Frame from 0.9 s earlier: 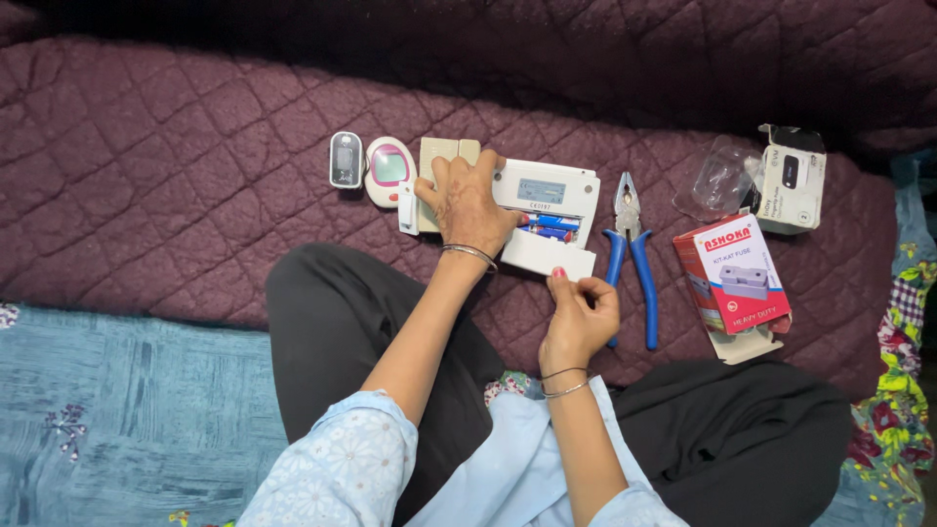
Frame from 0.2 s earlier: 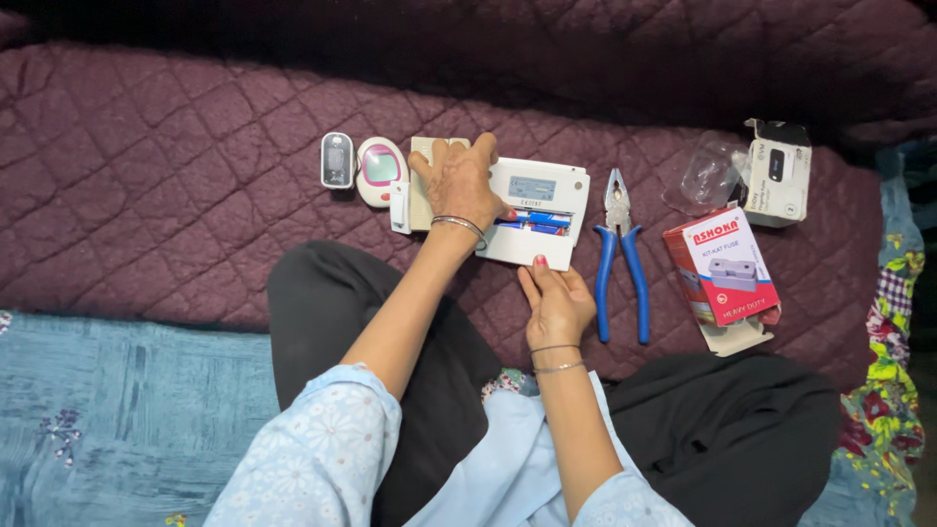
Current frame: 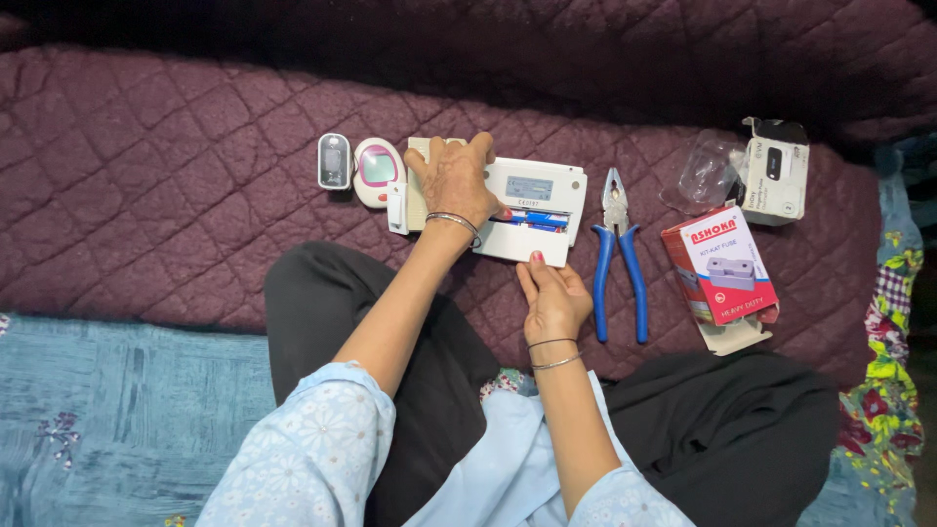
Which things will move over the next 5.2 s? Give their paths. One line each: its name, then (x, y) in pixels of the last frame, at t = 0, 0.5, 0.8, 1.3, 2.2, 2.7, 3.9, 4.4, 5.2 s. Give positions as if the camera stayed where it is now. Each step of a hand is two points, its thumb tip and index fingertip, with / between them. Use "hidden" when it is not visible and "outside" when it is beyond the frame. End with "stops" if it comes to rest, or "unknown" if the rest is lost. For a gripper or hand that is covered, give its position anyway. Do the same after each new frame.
right hand: (537, 257)/(541, 251) (536, 255)/(541, 253) (536, 254)/(539, 254) (536, 254)/(536, 256) (544, 240)/(545, 239) (546, 256)/(541, 263) (542, 252)/(538, 255) stops

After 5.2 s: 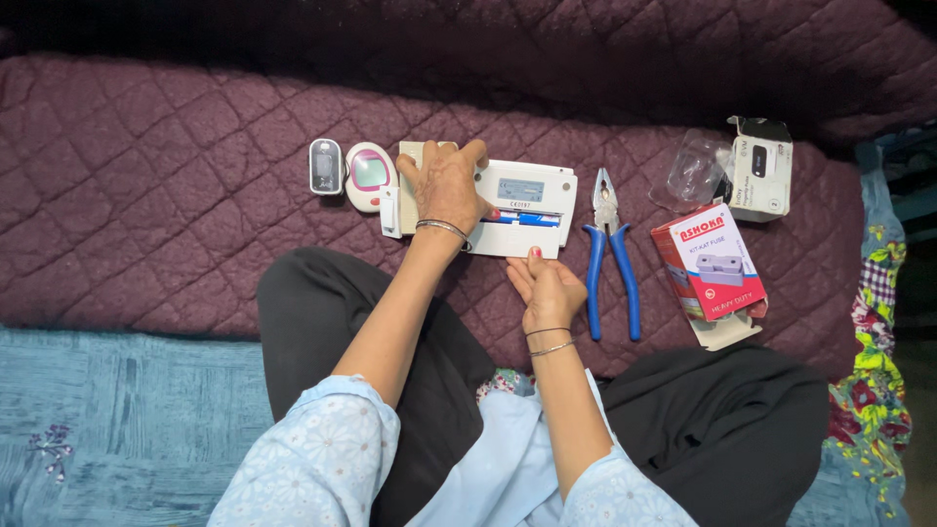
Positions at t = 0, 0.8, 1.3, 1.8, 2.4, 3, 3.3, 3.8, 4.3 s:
left hand: (499, 213)/(484, 169) (499, 212)/(486, 168) (497, 214)/(486, 169) (499, 214)/(489, 169) (492, 208)/(493, 167) (488, 205)/(493, 170) (487, 205)/(491, 169) (490, 243)/(491, 168) (484, 247)/(490, 163)
right hand: (535, 249)/(533, 259) (537, 239)/(525, 249) (535, 238)/(525, 249) (537, 236)/(522, 249) (537, 232)/(523, 248) (534, 223)/(524, 244) (535, 230)/(530, 248) (540, 227)/(524, 247) (541, 224)/(521, 241)

